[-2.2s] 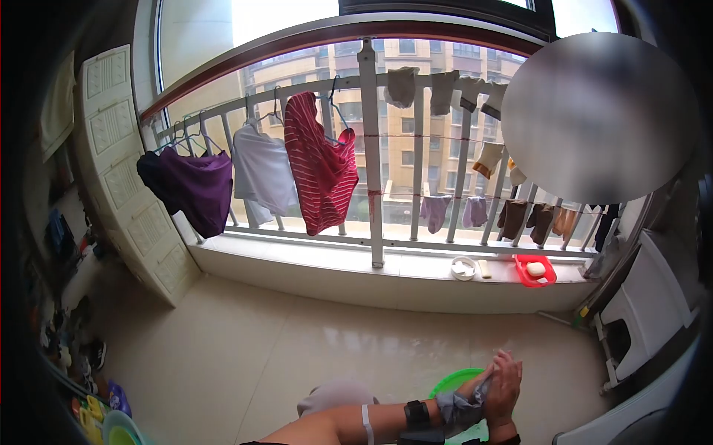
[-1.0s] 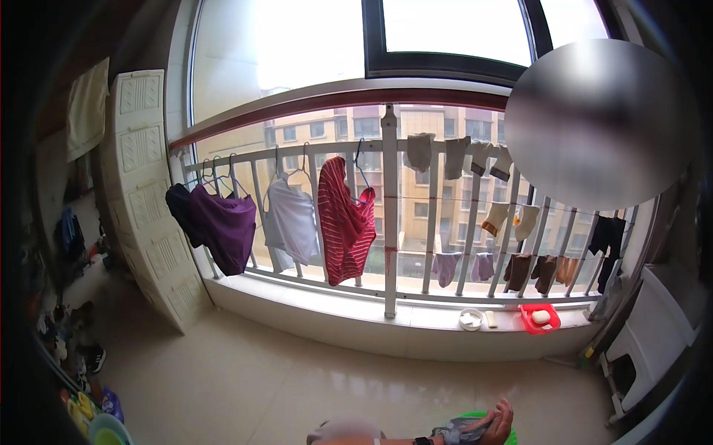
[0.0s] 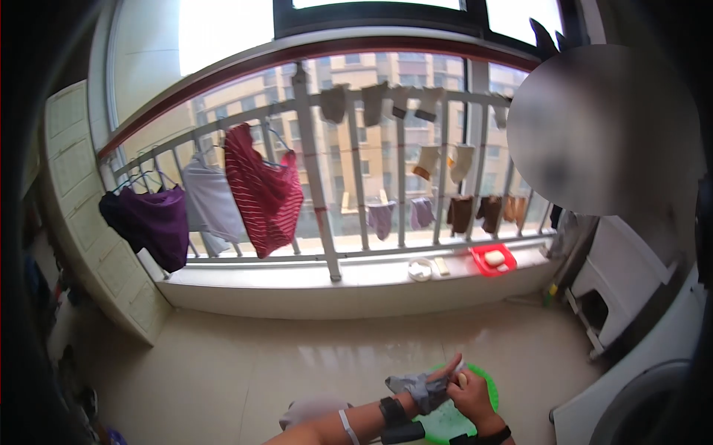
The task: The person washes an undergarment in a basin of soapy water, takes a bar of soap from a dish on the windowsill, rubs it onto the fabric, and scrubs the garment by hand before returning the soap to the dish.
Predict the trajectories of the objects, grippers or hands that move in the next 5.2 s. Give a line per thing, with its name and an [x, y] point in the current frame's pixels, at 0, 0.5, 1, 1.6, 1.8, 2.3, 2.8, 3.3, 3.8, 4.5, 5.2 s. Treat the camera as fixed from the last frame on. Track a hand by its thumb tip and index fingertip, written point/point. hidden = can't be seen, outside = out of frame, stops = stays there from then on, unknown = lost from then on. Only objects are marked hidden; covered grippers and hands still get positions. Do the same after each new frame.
grey undergarment: [428, 389] [437, 391] [445, 395] [432, 399] [432, 400] [438, 397] [429, 401] [433, 391] [452, 388] [438, 386] [441, 392]
left hand: [455, 358]/[461, 377] [457, 354]/[478, 359] [450, 351]/[482, 363] [451, 353]/[484, 369] [444, 350]/[475, 365] [449, 355]/[480, 370] [453, 356]/[479, 371] [455, 351]/[474, 365] [457, 347]/[487, 362] [452, 345]/[482, 364] [459, 358]/[480, 365]
right hand: [447, 386]/[451, 385] [476, 363]/[470, 353] [475, 357]/[479, 344] [469, 361]/[474, 350] [458, 372]/[463, 359] [472, 363]/[475, 352] [459, 371]/[461, 358] [466, 358]/[469, 348] [494, 356]/[491, 356] [459, 376]/[463, 377] [469, 362]/[472, 347]

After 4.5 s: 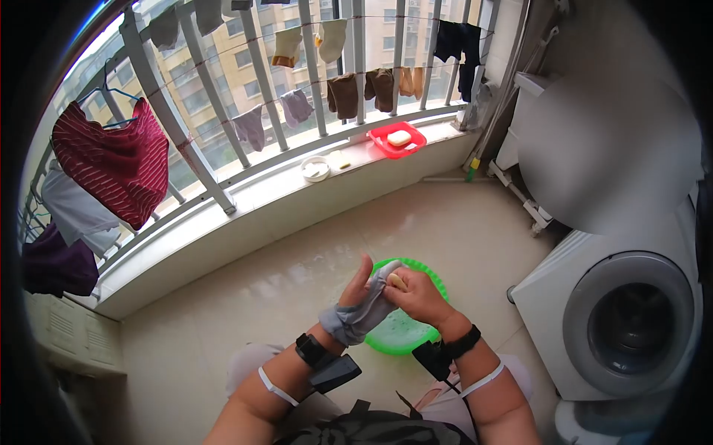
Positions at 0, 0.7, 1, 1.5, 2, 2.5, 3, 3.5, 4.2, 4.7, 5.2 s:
grey undergarment: [363, 309] [370, 315] [373, 322] [358, 313] [365, 323] [396, 299] [363, 323] [371, 324] [373, 325] [364, 320] [381, 324]
small cream soap bar: [397, 281] hidden hidden hidden hidden hidden hidden hidden hidden [381, 296] [419, 267]
left hand: [363, 255]/[409, 269] [377, 268]/[408, 269] [370, 262]/[406, 268] [364, 271]/[392, 270] [369, 270]/[403, 270] [351, 268]/[391, 269] [371, 267]/[408, 275] [371, 270]/[410, 276] [367, 270]/[407, 272] [365, 269]/[396, 279] [383, 276]/[430, 298]
right hand: [386, 290]/[391, 289] [391, 270]/[389, 250] [387, 273]/[388, 254] [376, 292]/[373, 268] [389, 278]/[385, 261] [370, 298]/[372, 276] [379, 290]/[375, 274] [390, 278]/[390, 262] [397, 273]/[394, 258] [393, 286]/[396, 269] [408, 273]/[402, 269]

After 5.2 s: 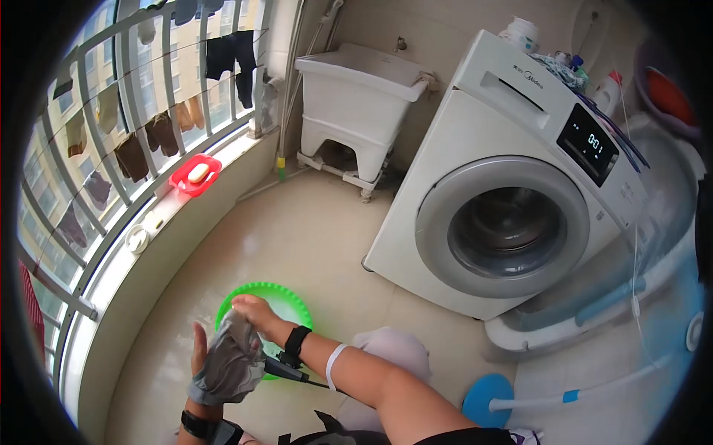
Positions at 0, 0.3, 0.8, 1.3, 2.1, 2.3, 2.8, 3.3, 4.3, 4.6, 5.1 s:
grey undergarment: [231, 360] [221, 356] [203, 365] [227, 335] [205, 349] [211, 356] [224, 336] [227, 352] [245, 313] [210, 294] [229, 309]
small cream soap bar: [228, 295] [240, 271] [202, 333] [201, 372] hidden hidden hidden hidden hidden hidden hidden
left hand: [191, 320]/[244, 319] [173, 319]/[221, 311] [185, 317]/[215, 324] [199, 319]/[217, 310] [178, 323]/[198, 312] [189, 313]/[213, 305] [188, 326]/[217, 312] [186, 317]/[233, 313] [239, 341]/[249, 333] [202, 325]/[232, 328] [198, 318]/[208, 306]
right hand: [236, 301]/[231, 300] [237, 276]/[238, 274] [210, 347]/[208, 340] [208, 390]/[205, 384] [195, 350]/[183, 329] [209, 314]/[204, 296] [201, 339]/[192, 319] [236, 291]/[234, 283] [258, 227]/[258, 222] [215, 282]/[210, 269] [203, 331]/[192, 321]

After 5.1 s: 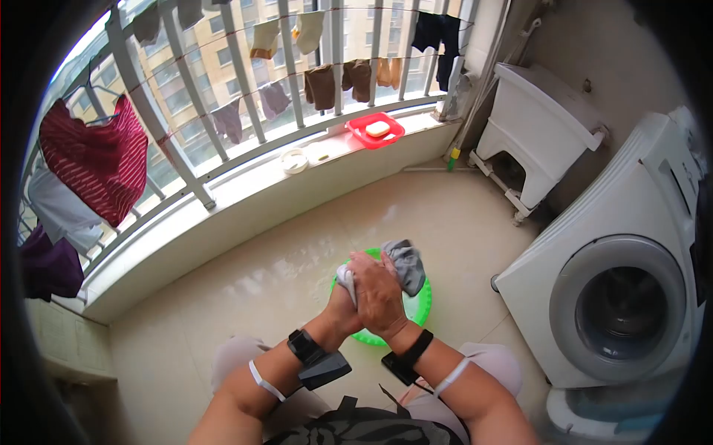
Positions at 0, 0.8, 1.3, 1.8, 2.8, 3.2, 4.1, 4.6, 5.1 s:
grey undergarment: [401, 267] [385, 276] [375, 267] [378, 265] [382, 285] [373, 261] [385, 270] [392, 275] [389, 262]
small cream soap bar: hidden hidden hidden hidden hidden [385, 249] hidden hidden [351, 280]
left hand: [359, 261]/[380, 255] [384, 272]/[393, 264] [378, 263]/[374, 249] [392, 269]/[383, 259] [389, 269]/[384, 246] [385, 257]/[377, 255] [355, 265]/[369, 260] [371, 274]/[381, 267] [348, 252]/[373, 251]
right hand: [364, 275]/[356, 261] [394, 258]/[397, 243] [392, 261]/[390, 249] [395, 256]/[380, 253] [393, 255]/[381, 254] [396, 252]/[384, 247] [356, 270]/[361, 250] [360, 271]/[364, 252] [349, 284]/[356, 253]

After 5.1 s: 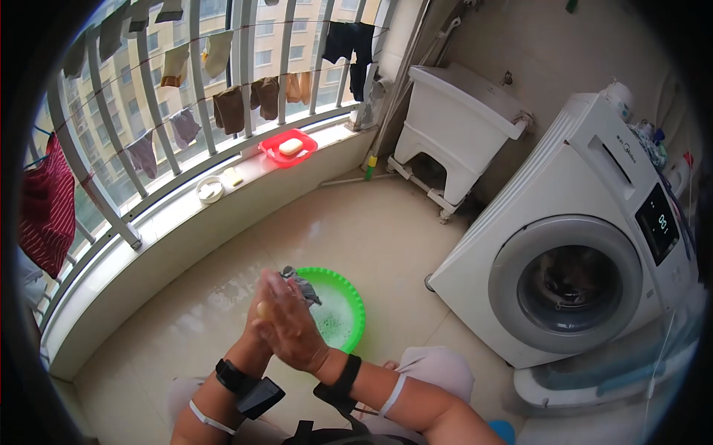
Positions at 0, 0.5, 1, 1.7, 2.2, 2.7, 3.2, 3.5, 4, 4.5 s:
grey undergarment: [300, 287] [308, 301] [315, 311] [286, 302] [291, 305] [296, 308] [288, 287] [282, 283] [272, 268] [277, 294]
small cream soap bar: [263, 310] hidden hidden [306, 281] [306, 275] [314, 275] hidden hidden hidden [290, 300]
left hand: [259, 282]/[283, 277] [267, 284]/[281, 285] [294, 300]/[293, 296] [271, 270]/[280, 270] [292, 290]/[294, 290] [308, 304]/[305, 300] [302, 291]/[286, 278] [291, 284]/[280, 277] [272, 276]/[281, 275] [285, 295]/[279, 291]
right hand: [263, 315]/[263, 283] [275, 305]/[270, 287] [292, 302]/[295, 279] [306, 287]/[291, 282] [299, 279]/[293, 270] [304, 272]/[299, 266] [309, 278]/[301, 274] [303, 281]/[294, 278] [271, 296]/[264, 286] [283, 299]/[282, 286]

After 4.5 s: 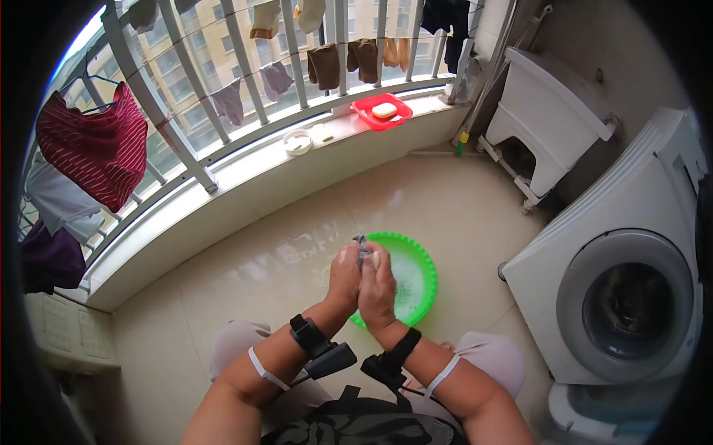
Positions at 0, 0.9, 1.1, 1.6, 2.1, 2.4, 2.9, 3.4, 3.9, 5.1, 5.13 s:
grey undergarment: [362, 251] [362, 225] [372, 240] [412, 262] [388, 279] [387, 266] [362, 265] [345, 255] [354, 258] [364, 280] [364, 279]
small cream soap bar: [375, 259] [475, 226] [475, 235] [434, 225] [420, 238] [426, 238] [405, 256] [367, 279] hidden hidden hidden
left hand: [370, 254]/[364, 248] [277, 200]/[283, 200] [285, 203]/[290, 204] [380, 262]/[392, 255] [388, 266]/[393, 252] [361, 247]/[376, 229] [349, 233]/[349, 199] [325, 211]/[351, 195] [342, 230]/[373, 226] [348, 241]/[379, 244] [348, 240]/[379, 244]
right hand: [369, 257]/[369, 244] [462, 217]/[462, 221] [478, 210]/[471, 211] [422, 224]/[405, 221] [405, 245]/[391, 225] [409, 246]/[397, 226] [388, 266]/[378, 247] [349, 290]/[340, 275] [365, 256]/[365, 236] [384, 248]/[385, 232] [377, 255]/[377, 239]

